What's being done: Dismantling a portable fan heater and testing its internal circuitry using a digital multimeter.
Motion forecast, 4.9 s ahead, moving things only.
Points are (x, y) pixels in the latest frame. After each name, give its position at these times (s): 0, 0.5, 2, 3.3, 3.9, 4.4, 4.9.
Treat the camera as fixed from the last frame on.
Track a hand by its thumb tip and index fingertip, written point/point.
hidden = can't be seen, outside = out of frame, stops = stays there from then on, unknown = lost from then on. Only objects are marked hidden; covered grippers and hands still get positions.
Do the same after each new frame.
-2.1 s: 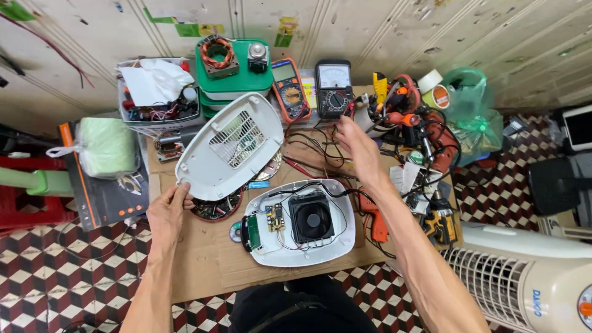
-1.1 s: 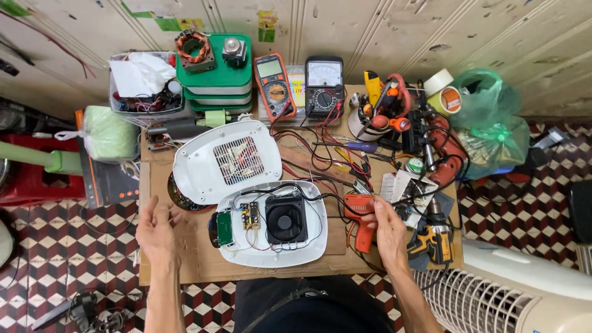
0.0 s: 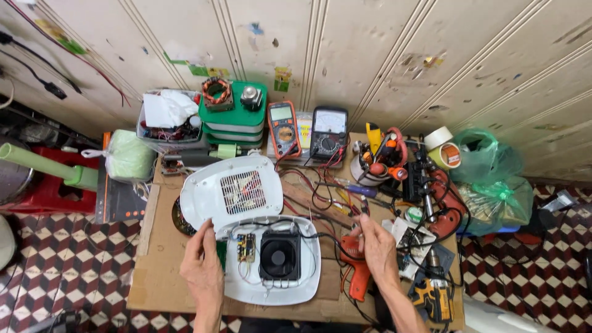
orange digital multimeter: (284, 130) (284, 130) (284, 130) (283, 117) stops
left hand: (210, 233)/(207, 222) (202, 245)/(205, 237) (240, 261)/(241, 263) (287, 145)/(276, 146) (283, 144)/(278, 150) (289, 125)/(284, 119) (284, 123)/(286, 119)
right hand: (365, 217)/(353, 221) (355, 223)/(349, 221) (344, 224)/(340, 221) (285, 124)/(292, 120) (296, 126)/(297, 134) (298, 152)/(295, 156) (294, 146)/(289, 148)

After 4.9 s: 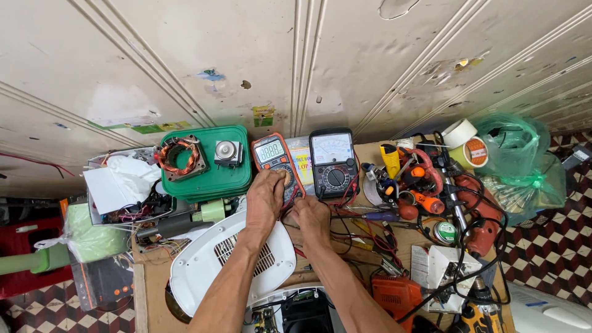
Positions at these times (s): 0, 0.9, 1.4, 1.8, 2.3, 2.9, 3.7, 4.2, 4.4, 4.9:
red test probe with lead: hidden hidden (305, 255) (305, 255) (307, 260) (403, 195) (456, 326) outside outside outside
black test probe with lead: hidden (319, 262) (319, 262) (319, 262) (322, 263) (341, 270) (408, 296) outside outside outside
left hand: (280, 179)/(281, 173) (274, 192)/(275, 184) (287, 215)/(281, 217) (283, 200)/(297, 202) (387, 249)/(389, 242) (453, 205)/(465, 205) outside/(452, 301) outside outside outside
right hand: (297, 199)/(291, 201) (331, 209)/(329, 201) (326, 232)/(320, 223) (347, 238)/(346, 232) (374, 227)/(374, 226) (414, 265)/(402, 247) outside/(521, 310) (477, 199)/(456, 195) (348, 250)/(324, 217) outside/(280, 326)

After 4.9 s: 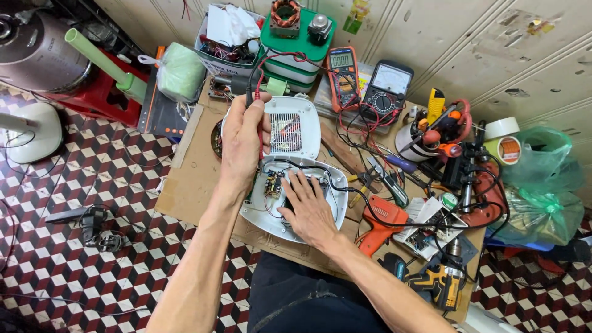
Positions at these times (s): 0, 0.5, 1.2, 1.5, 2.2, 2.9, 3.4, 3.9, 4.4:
red test probe with lead: (259, 125) (301, 145) (399, 157) (384, 159) (366, 175) (343, 176) (340, 175) (334, 174) (332, 171)
black test probe with lead: (249, 106) (294, 134) (235, 156) (239, 171) (237, 198) (248, 211) (250, 213) (248, 216) (249, 219)
left hand: (257, 102)/(268, 101) (300, 129)/(304, 117) (245, 152)/(240, 147) (236, 165)/(233, 162) (229, 191)/(229, 191) (243, 202)/(240, 203) (243, 201)/(241, 202) (243, 204)/(241, 206) (241, 208)/(240, 209)
right hand: (277, 209)/(284, 178) (307, 159)/(311, 136) (406, 155)/(410, 153) (393, 157)/(388, 155) (375, 173)/(373, 172) (345, 176)/(343, 173) (342, 172)/(341, 172) (335, 172)/(335, 171) (332, 169)/(333, 166)

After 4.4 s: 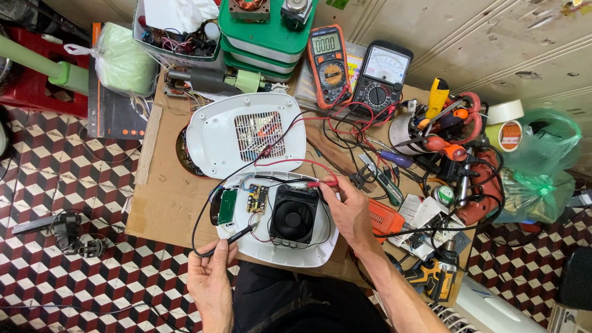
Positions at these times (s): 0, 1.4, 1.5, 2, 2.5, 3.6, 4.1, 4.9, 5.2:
red test probe with lead: (322, 184) (315, 191) (315, 191) (311, 189) stops
black test probe with lead: (233, 239) (235, 240) (235, 240) (234, 240) (234, 241) (235, 242) (229, 255) (228, 262) (230, 261)
left hand: (221, 245)/(220, 243) (221, 248)/(219, 247) (221, 248)/(219, 247) (221, 248)/(219, 246) (221, 249)/(219, 247) (221, 250)/(219, 248) (220, 260)/(219, 255) (221, 265)/(221, 257) (227, 263)/(226, 256)
right hand: (322, 188)/(323, 182) (312, 194)/(317, 190) (312, 194)/(316, 190) (310, 193)/(311, 187) (310, 194)/(311, 189) (309, 194)/(311, 188) (310, 193)/(312, 186) stops

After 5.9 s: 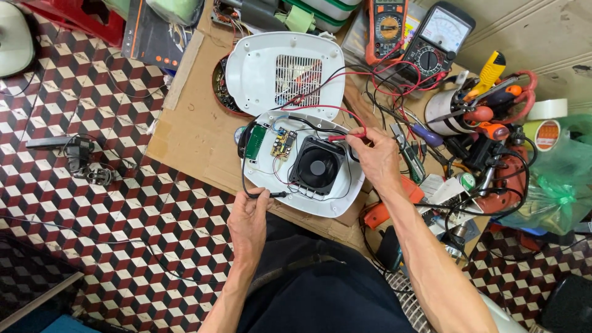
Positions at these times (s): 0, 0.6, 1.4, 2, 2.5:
left hand: (266, 194)/(264, 192) (276, 191)/(273, 188) (282, 191)/(279, 186) (280, 193)/(275, 190) (274, 186)/(269, 186)

